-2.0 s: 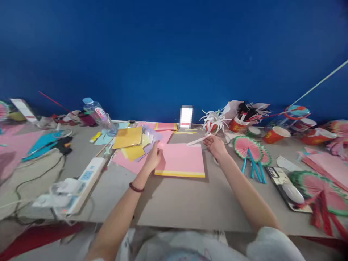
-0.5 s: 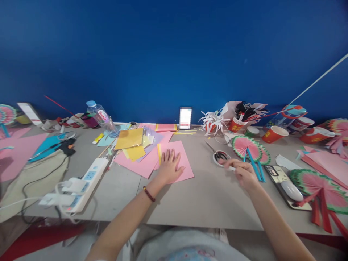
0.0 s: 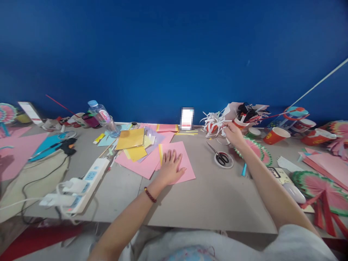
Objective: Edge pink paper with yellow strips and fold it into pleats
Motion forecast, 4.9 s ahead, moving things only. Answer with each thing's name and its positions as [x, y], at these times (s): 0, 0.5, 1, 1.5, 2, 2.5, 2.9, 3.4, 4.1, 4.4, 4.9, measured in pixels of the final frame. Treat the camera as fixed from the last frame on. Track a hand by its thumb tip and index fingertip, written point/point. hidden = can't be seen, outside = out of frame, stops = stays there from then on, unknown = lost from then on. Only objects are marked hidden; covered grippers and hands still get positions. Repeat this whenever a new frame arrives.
white tape backing strip: [224, 123] [212, 118] hidden hidden hidden hidden hidden hidden hidden hidden hidden
yellow paper strip: hidden hidden hidden hidden hidden [179, 133] [194, 139] [209, 159] [197, 152] [199, 154] [199, 161]
right hand: [224, 128]/[221, 128] [215, 122]/[211, 123] [215, 117]/[213, 117] [203, 117]/[198, 115] [177, 134]/[176, 134] [181, 135]/[180, 135] [194, 141]/[196, 139] [213, 160]/[210, 158] [198, 158]/[198, 159] [198, 163]/[198, 161] [196, 166]/[198, 168]

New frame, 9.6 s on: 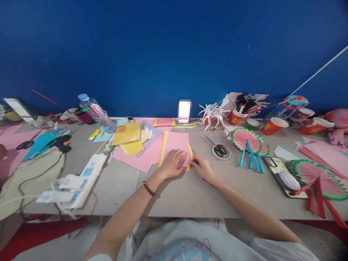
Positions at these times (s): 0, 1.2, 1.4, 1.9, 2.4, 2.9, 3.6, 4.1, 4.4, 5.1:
right hand: [190, 162]/[192, 164] [191, 162]/[191, 161] [190, 163]/[189, 161] [192, 166]/[189, 159] [191, 166]/[188, 160] [190, 165]/[188, 161] [191, 163]/[189, 156] [191, 165]/[187, 157] [190, 165]/[186, 158] [190, 165]/[189, 157]

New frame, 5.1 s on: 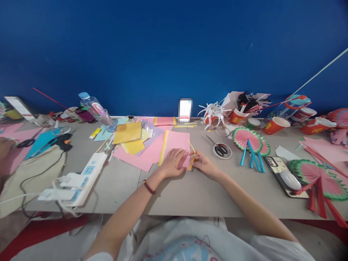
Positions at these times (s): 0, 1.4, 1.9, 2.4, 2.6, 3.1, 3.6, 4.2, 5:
right hand: [190, 164]/[190, 156] [190, 164]/[187, 157] [191, 164]/[188, 157] [190, 164]/[187, 157] [190, 158]/[189, 159] [189, 152]/[190, 154] stops

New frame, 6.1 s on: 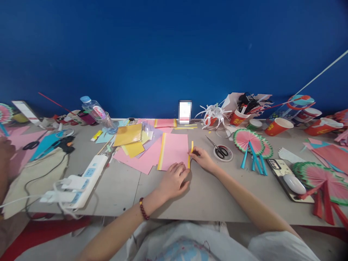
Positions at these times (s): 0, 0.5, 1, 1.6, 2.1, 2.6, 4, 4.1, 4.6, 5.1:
left hand: [187, 181]/[191, 172] [188, 184]/[192, 173] [188, 184]/[193, 174] [188, 184]/[193, 173] [188, 184]/[193, 173] [188, 184]/[193, 173] [185, 166]/[190, 165] [181, 160]/[188, 157] [189, 165]/[186, 159] [184, 169]/[188, 166]

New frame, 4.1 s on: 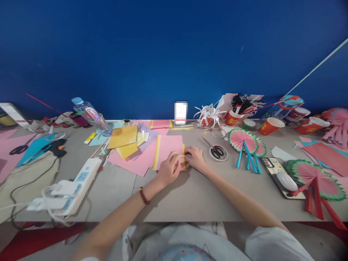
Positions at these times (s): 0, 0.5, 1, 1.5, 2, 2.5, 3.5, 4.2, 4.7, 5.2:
left hand: [177, 161]/[183, 157] [185, 166]/[182, 160] [180, 170]/[184, 167] [182, 171]/[183, 167] [182, 169]/[184, 167] [182, 170]/[184, 168] [186, 179]/[186, 163] [186, 180]/[186, 162] [186, 181]/[186, 162] [187, 172]/[184, 168]
right hand: [184, 155]/[184, 156] [185, 154]/[184, 155] [186, 155]/[186, 158] [187, 154]/[188, 155] [187, 154]/[189, 155] [187, 154]/[189, 154] [189, 152]/[188, 154] [189, 152]/[189, 153] [194, 146]/[192, 146] [190, 151]/[189, 143]

